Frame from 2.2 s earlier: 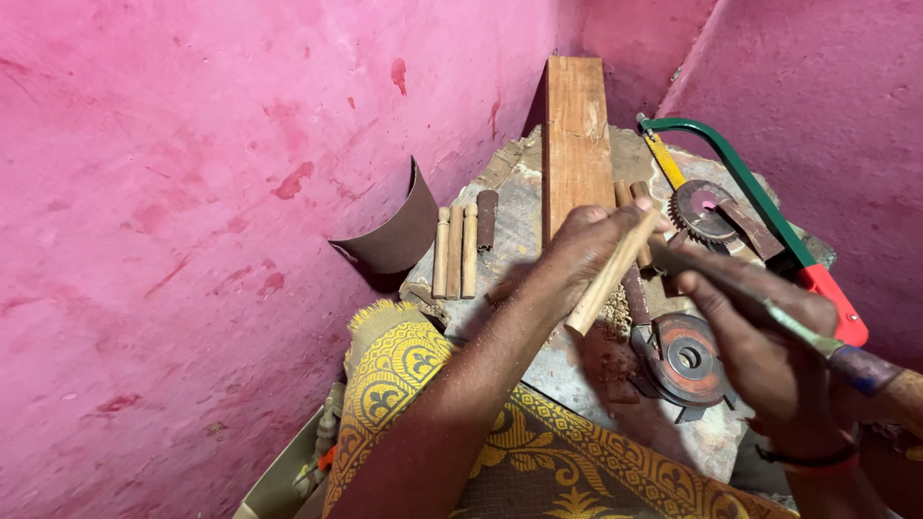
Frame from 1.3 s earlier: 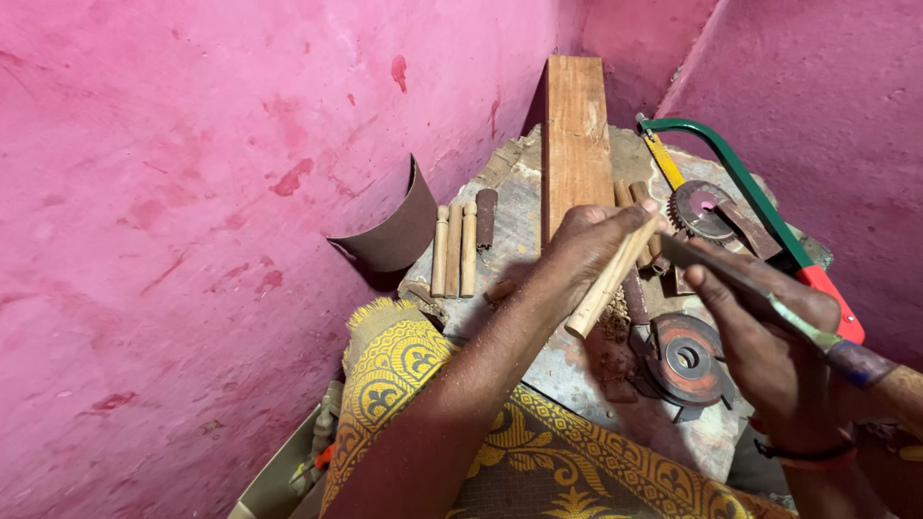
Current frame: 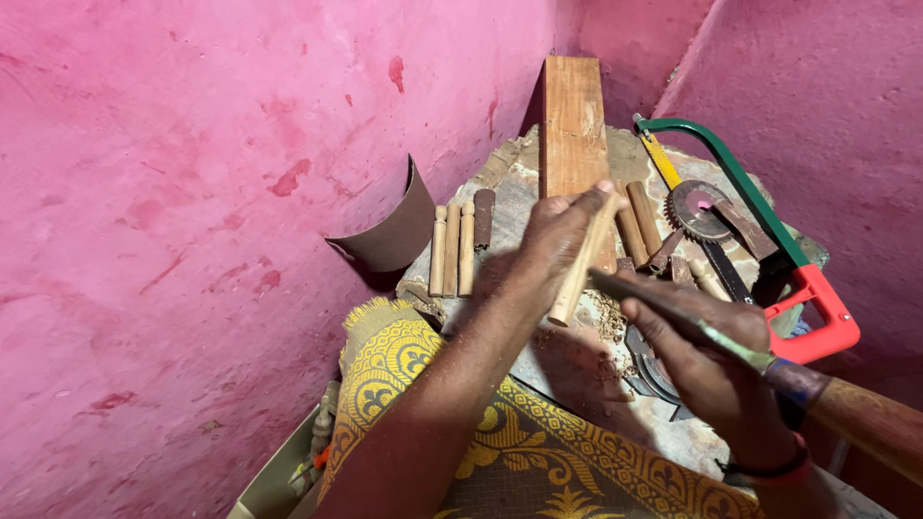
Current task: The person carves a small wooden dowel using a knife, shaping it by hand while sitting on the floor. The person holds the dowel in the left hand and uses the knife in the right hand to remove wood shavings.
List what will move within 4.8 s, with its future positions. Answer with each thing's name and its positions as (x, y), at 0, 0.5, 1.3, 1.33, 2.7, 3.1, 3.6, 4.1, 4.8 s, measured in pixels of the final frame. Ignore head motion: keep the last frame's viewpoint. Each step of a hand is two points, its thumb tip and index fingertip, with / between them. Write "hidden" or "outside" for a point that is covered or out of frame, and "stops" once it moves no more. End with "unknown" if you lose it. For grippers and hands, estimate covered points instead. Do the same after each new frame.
pale wooden dowel: (584, 259) (616, 277) (617, 276) (615, 274) (599, 264) (603, 270) (615, 283) (604, 273) (587, 274)
carving knife with wooden handle: (736, 350) (795, 318) (802, 319) (796, 318) (768, 341) (775, 340) (803, 328) (778, 345) (715, 372)
left hand: (604, 190)/(614, 211) (646, 202)/(659, 232) (648, 200)/(668, 228) (646, 199)/(667, 228) (621, 188)/(650, 206) (642, 197)/(656, 224) (658, 210)/(676, 237) (640, 198)/(657, 222) (629, 200)/(640, 214)
right hand: (629, 305)/(623, 273) (691, 262)/(694, 232) (693, 258)/(696, 226) (691, 260)/(692, 228) (645, 306)/(637, 274) (647, 311)/(638, 279) (689, 273)/(684, 244) (653, 309)/(640, 277) (616, 339)/(606, 308)

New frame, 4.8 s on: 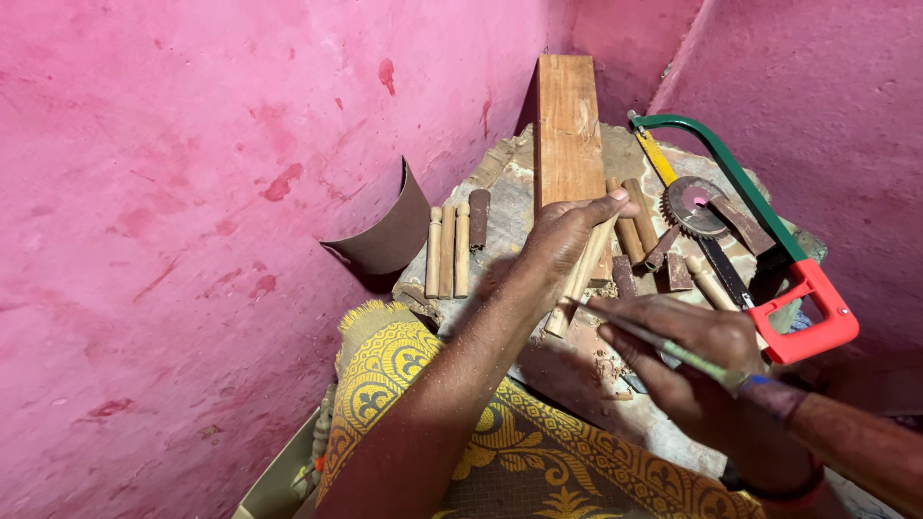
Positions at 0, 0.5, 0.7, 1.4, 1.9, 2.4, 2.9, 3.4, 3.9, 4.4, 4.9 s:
pale wooden dowel: (583, 271) (612, 278) (606, 271) (608, 275) (581, 254) (604, 266) (599, 264) (593, 264) (610, 272) (581, 257) (611, 279)
carving knife with wooden handle: (710, 369) (803, 317) (767, 339) (785, 318) (716, 374) (772, 329) (776, 333) (749, 345) (791, 318) (737, 356) (790, 322)
left hand: (624, 196)/(635, 210) (657, 201)/(669, 231) (644, 192)/(656, 217) (648, 198)/(666, 225) (608, 180)/(624, 203) (637, 185)/(651, 210) (628, 190)/(635, 214) (621, 186)/(624, 214) (639, 196)/(656, 228) (606, 179)/(621, 202) (647, 198)/(656, 225)
right hand: (610, 337)/(599, 305) (692, 260)/(695, 230) (659, 283)/(658, 255) (681, 256)/(686, 227) (599, 338)/(590, 313) (661, 274)/(658, 246) (659, 284)/(653, 258) (637, 294)/(626, 263) (687, 260)/(688, 232) (623, 315)/(609, 285) (680, 264)/(679, 235)

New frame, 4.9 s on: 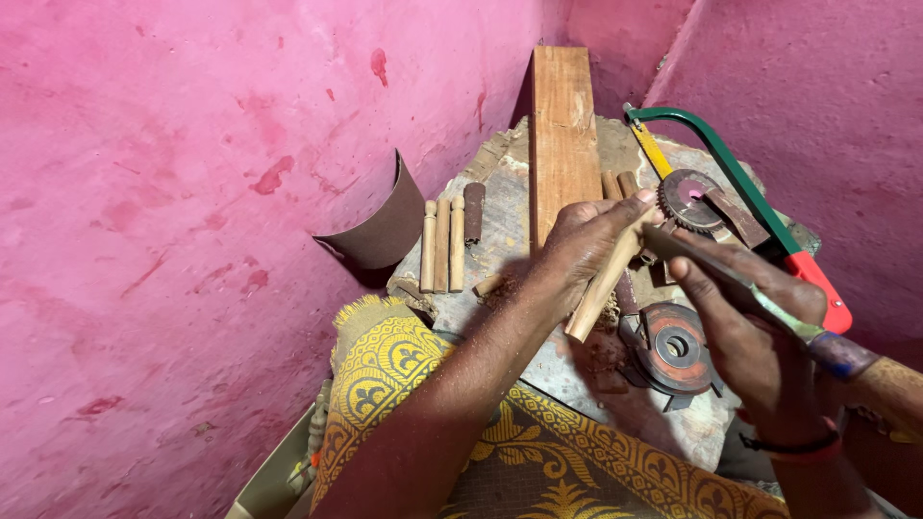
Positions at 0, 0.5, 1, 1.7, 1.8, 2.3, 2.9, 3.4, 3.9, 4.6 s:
pale wooden dowel: (609, 277) (602, 264) (605, 265) (614, 274) (609, 272) (604, 271) (588, 266) (608, 278) (582, 261) (583, 255)
carving knife with wooden handle: (786, 319) (782, 330) (762, 333) (787, 319) (774, 330) (792, 329) (726, 359) (787, 320) (708, 368) (708, 365)
left hand: (645, 196)/(654, 223) (628, 188)/(640, 215) (624, 189)/(641, 216) (643, 198)/(662, 228) (639, 191)/(658, 220) (639, 192)/(651, 225) (608, 188)/(625, 212) (642, 199)/(664, 229) (604, 184)/(625, 210) (599, 178)/(624, 201)
right hand: (677, 261)/(676, 232) (658, 294)/(648, 261) (656, 280)/(654, 251) (684, 264)/(683, 234) (666, 274)/(663, 246) (676, 277)/(672, 247) (622, 317)/(612, 287) (684, 265)/(682, 234) (599, 334)/(591, 304) (610, 319)/(604, 292)

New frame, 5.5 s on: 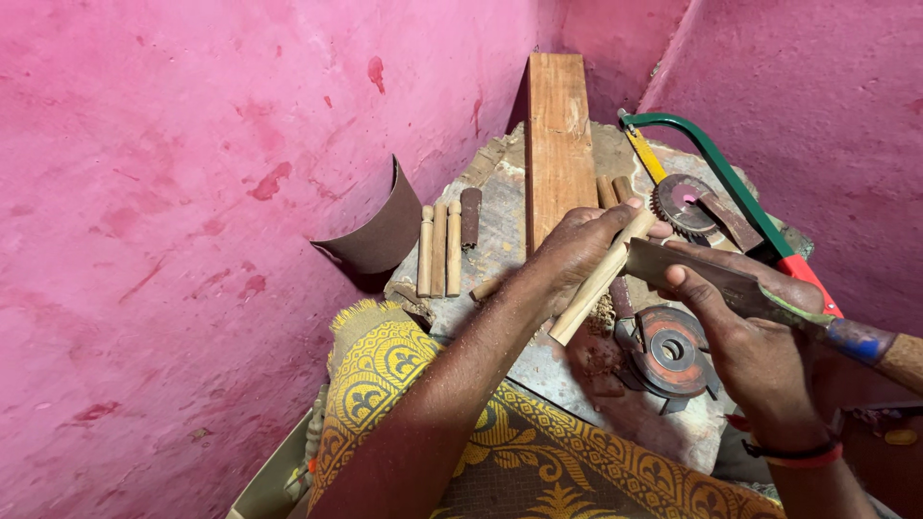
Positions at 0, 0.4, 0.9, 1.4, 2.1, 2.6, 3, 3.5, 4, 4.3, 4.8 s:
pale wooden dowel: (601, 277) (608, 275) (606, 273) (613, 270) (607, 263) (582, 246) (603, 259) (576, 243) (614, 262) (590, 255) (605, 267)
carving knife with wooden handle: (798, 314) (810, 312) (812, 310) (792, 315) (783, 318) (701, 359) (779, 314) (694, 365) (802, 306) (730, 346) (790, 309)
left hand: (636, 203)/(664, 233) (642, 211)/(654, 248) (652, 209)/(643, 252) (649, 203)/(650, 249) (642, 197)/(652, 219) (603, 184)/(609, 198) (641, 193)/(646, 218) (599, 180)/(603, 196) (641, 200)/(664, 214) (614, 194)/(625, 199) (642, 208)/(651, 221)
right hand: (675, 273)/(669, 252) (687, 270)/(680, 253) (687, 271)/(685, 248) (694, 260)/(695, 234) (679, 257)/(682, 230) (602, 304)/(599, 280) (675, 258)/(681, 230) (592, 329)/(589, 298) (699, 248)/(701, 227) (629, 295)/(621, 264) (690, 249)/(695, 220)

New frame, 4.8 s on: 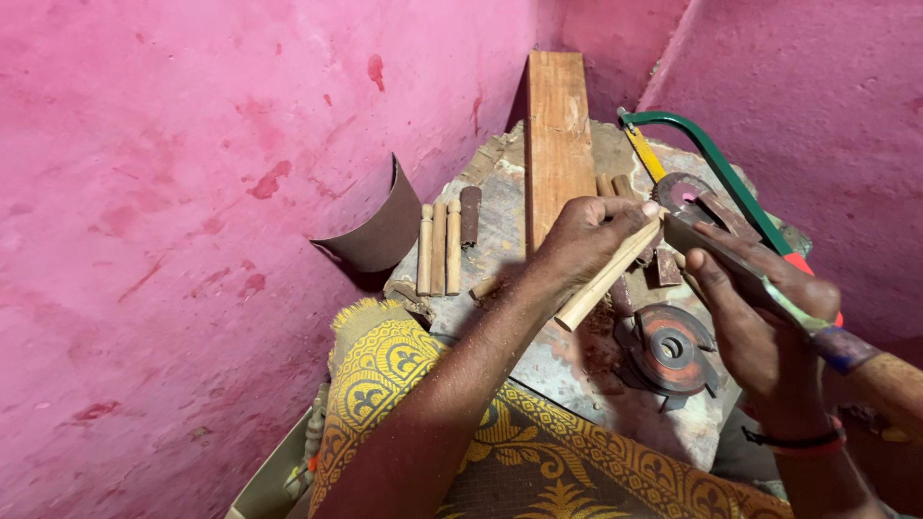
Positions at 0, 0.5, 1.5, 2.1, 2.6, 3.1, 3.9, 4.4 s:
pale wooden dowel: (610, 270) (587, 255) (595, 252) (611, 269) (616, 272) (610, 271) (586, 259) (602, 267)
carving knife with wooden handle: (796, 313) (683, 390) (753, 348) (795, 322) (787, 327) (781, 335) (713, 368) (745, 338)
left hand: (648, 211)/(656, 224) (623, 195)/(621, 203) (616, 191)/(621, 208) (648, 208)/(659, 239) (653, 203)/(668, 232) (650, 209)/(654, 234) (618, 193)/(611, 218) (639, 199)/(640, 221)
right hand: (696, 252)/(701, 224) (602, 354)/(585, 315) (634, 314)/(621, 285) (677, 277)/(678, 253) (685, 275)/(687, 247) (676, 274)/(677, 247) (600, 339)/(591, 309) (650, 288)/(647, 262)

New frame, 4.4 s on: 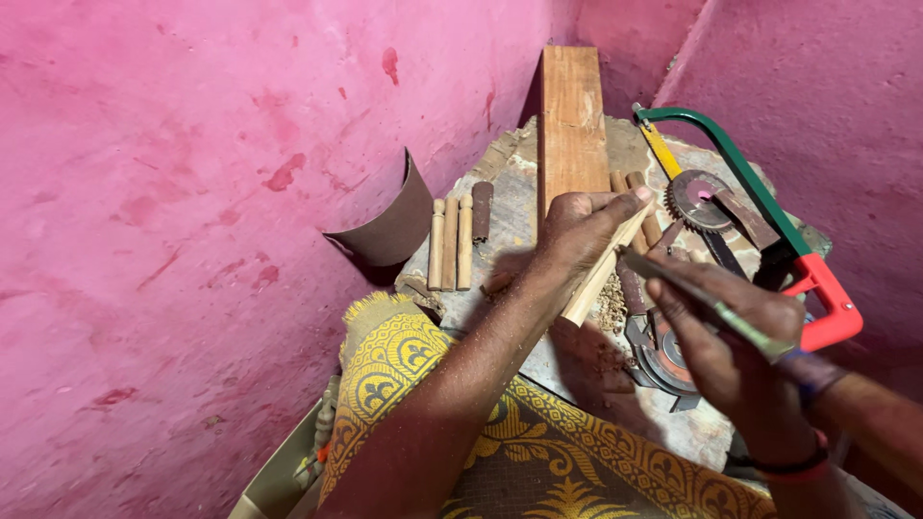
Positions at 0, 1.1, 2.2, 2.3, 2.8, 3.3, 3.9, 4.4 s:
pale wooden dowel: (606, 262) (591, 252) (592, 246) (584, 242) (625, 261) (586, 245) (607, 261) (582, 247)
carving knife with wooden handle: (751, 334) (715, 349) (722, 345) (705, 360) (801, 313) (706, 356) (763, 312) (716, 361)
left hand: (644, 193)/(645, 215) (613, 185)/(619, 208) (608, 179)/(613, 202) (600, 174)/(607, 195) (657, 195)/(668, 225) (603, 179)/(613, 204) (639, 192)/(644, 217) (606, 176)/(613, 201)
right hand: (655, 284)/(652, 257) (623, 308)/(623, 275) (622, 304)/(615, 275) (609, 326)/(601, 297) (694, 258)/(699, 230) (609, 321)/(603, 293) (661, 261)/(664, 235) (606, 335)/(595, 310)

